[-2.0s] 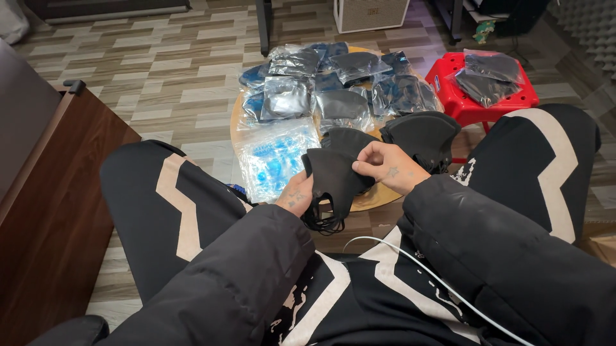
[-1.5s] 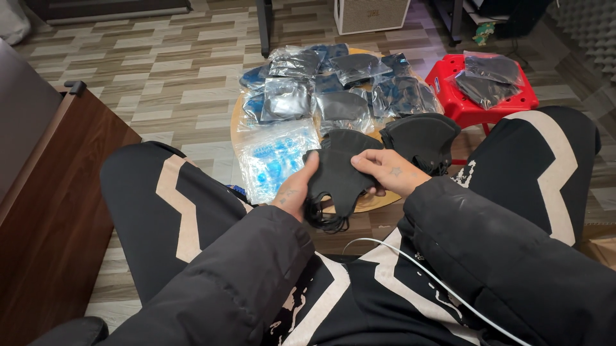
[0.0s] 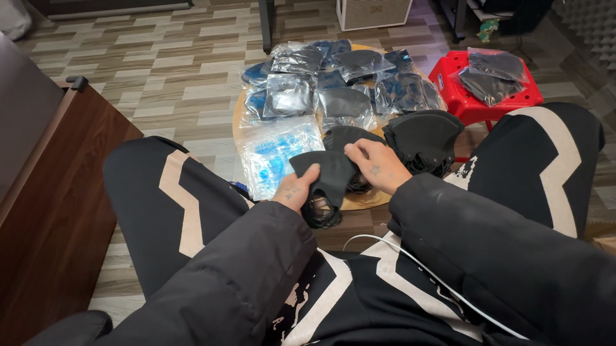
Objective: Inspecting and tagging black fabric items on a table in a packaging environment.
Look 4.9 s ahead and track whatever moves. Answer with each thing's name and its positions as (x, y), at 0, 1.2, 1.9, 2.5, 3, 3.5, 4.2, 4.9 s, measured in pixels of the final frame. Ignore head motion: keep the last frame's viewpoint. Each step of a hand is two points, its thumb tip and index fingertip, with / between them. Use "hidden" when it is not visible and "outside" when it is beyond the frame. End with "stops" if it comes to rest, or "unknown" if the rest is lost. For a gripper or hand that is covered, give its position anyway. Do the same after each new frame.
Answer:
stack of black face masks: (325, 178) (315, 174) (305, 166) (326, 182) (339, 180) (340, 174) (322, 173) (315, 172)
black face mask: (348, 137) (353, 148) (341, 179) (336, 172) (342, 175) hidden hidden hidden
left hand: (326, 162)/(317, 173) (303, 166)/(291, 168) (306, 157)/(294, 161) (327, 152)/(323, 160) (337, 151)/(334, 158) (301, 138)/(316, 133) (314, 161)/(308, 164) (302, 162)/(293, 165)
right hand: (347, 146)/(347, 158) (365, 159)/(370, 160) (361, 163)/(358, 162) (359, 167)/(358, 163) (350, 157)/(350, 169) (350, 153)/(346, 168) (353, 154)/(355, 158) (350, 177)/(357, 156)

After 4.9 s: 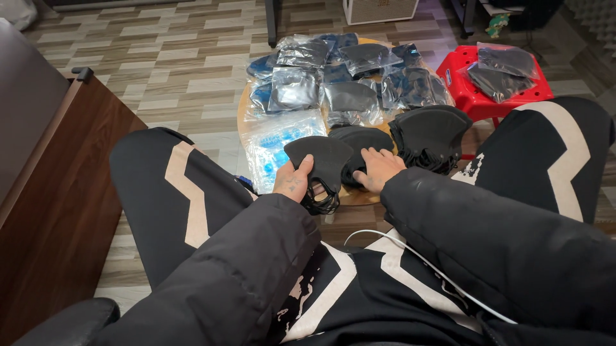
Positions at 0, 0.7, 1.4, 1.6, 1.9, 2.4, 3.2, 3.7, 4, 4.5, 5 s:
stack of black face masks: (321, 165) (323, 167) (312, 161) (315, 159) (334, 176) (342, 175) (346, 167) (345, 166) (342, 169) (318, 163) (318, 166)
black face mask: (360, 141) (361, 143) (379, 153) (360, 187) (347, 167) (352, 171) hidden hidden hidden hidden hidden
left hand: (308, 156)/(298, 159) (324, 155)/(309, 156) (303, 153)/(294, 154) (310, 153)/(303, 155) (337, 152)/(327, 152) (338, 129)/(336, 153) (311, 130)/(328, 127) (307, 127)/(327, 125) (338, 156)/(337, 162) (306, 155)/(297, 162) (309, 158)/(294, 162)
right hand: (355, 172)/(363, 150) (362, 162)/(369, 156) (408, 137)/(402, 132) (376, 168)/(370, 169) (367, 161)/(366, 158) (370, 162)/(371, 166) (362, 146)/(356, 161) (358, 142)/(354, 160) (352, 144)/(352, 155) (356, 169)/(363, 149) (360, 166)/(366, 159)

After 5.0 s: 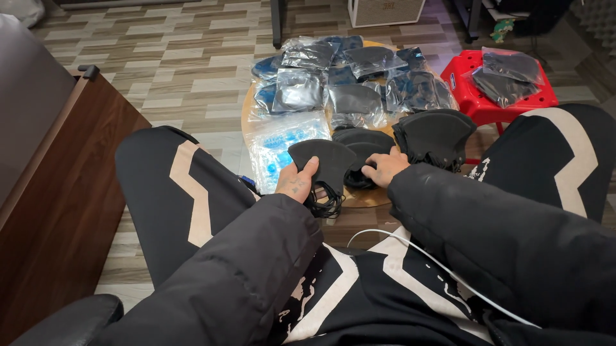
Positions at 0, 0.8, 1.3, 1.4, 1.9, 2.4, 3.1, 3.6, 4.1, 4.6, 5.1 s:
stack of black face masks: (323, 167) (317, 164) (336, 178) (336, 178) (347, 173) (352, 167) (347, 171) (323, 169) (326, 168) (326, 168) (318, 162)
black face mask: (365, 144) (384, 148) (357, 170) (357, 170) (372, 170) hidden hidden hidden hidden hidden hidden
black face mask: hidden hidden (365, 135) (365, 135) (365, 135) (365, 135) (365, 135) (365, 135) (365, 143) (370, 150) (369, 180)
left hand: (314, 159)/(299, 162) (309, 154)/(296, 159) (339, 156)/(326, 154) (343, 157)/(328, 155) (346, 145)/(336, 151) (318, 130)/(335, 126) (348, 151)/(340, 165) (314, 160)/(299, 163) (315, 160)/(301, 162) (316, 159)/(303, 159) (314, 155)/(304, 155)
right hand: (365, 168)/(370, 161) (411, 141)/(405, 134) (369, 160)/(367, 157) (369, 162)/(373, 154) (365, 153)/(367, 166) (364, 143)/(358, 159) (350, 133)/(358, 153) (364, 165)/(373, 150) (366, 168)/(373, 163) (386, 136)/(388, 134) (375, 160)/(363, 162)

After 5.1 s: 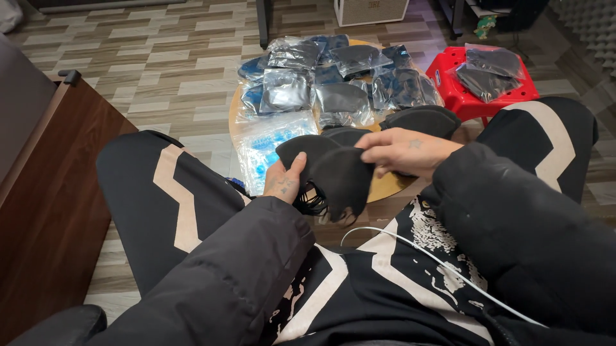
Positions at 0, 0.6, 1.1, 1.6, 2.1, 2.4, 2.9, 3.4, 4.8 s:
stack of black face masks: (306, 161) (327, 176) (337, 168) (338, 167) (348, 161) (352, 160) (354, 161) (353, 162) (378, 106)
black face mask: (342, 180) (334, 166) (339, 164) hidden hidden hidden hidden hidden hidden
clear plastic bag: (273, 149) (273, 149) (273, 149) (273, 149) (273, 149) (273, 149) (273, 149) (280, 151) (325, 159)
left hand: (301, 155)/(292, 156) (334, 147)/(319, 149) (321, 136)/(329, 147) (301, 131)/(315, 129) (327, 157)/(319, 153) (293, 161)/(280, 160) (283, 164)/(267, 160) (270, 167)/(261, 160) (327, 156)/(322, 154)
right hand: (361, 158)/(350, 160) (353, 150)/(358, 148) (351, 148)/(352, 158) (350, 146)/(347, 163) (341, 145)/(345, 145) (352, 152)/(355, 149) (355, 151)/(359, 146) (356, 151)/(359, 146) (380, 99)/(383, 81)

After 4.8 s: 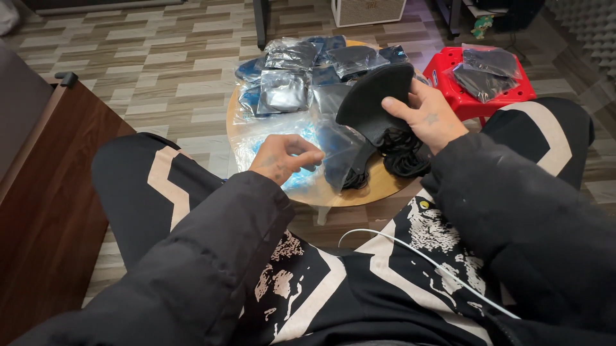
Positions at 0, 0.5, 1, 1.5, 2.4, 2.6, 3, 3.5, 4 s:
stack of black face masks: (375, 106) (364, 132) (353, 158) (348, 170) (337, 152) (331, 147) (317, 136) (315, 138) (320, 119)
clear plastic bag: (322, 159) (324, 175) (332, 168) (337, 169) (339, 152) (333, 146) (318, 136) (318, 134) (318, 112)
left hand: (325, 156)/(320, 154) (331, 167)/(324, 163) (342, 157)/(335, 151) (336, 142)/(325, 122) (340, 144)/(327, 141) (334, 139)/(320, 139) (317, 125)/(301, 125) (318, 129)/(303, 130) (300, 106)/(304, 111)
right hand: (377, 99)/(381, 81) (358, 129)/(353, 115) (349, 158)/(339, 143) (355, 170)/(356, 168) (345, 145)/(353, 149) (332, 141)/(339, 150) (359, 119)/(359, 121) (357, 129)/(358, 117) (355, 150)/(353, 152)

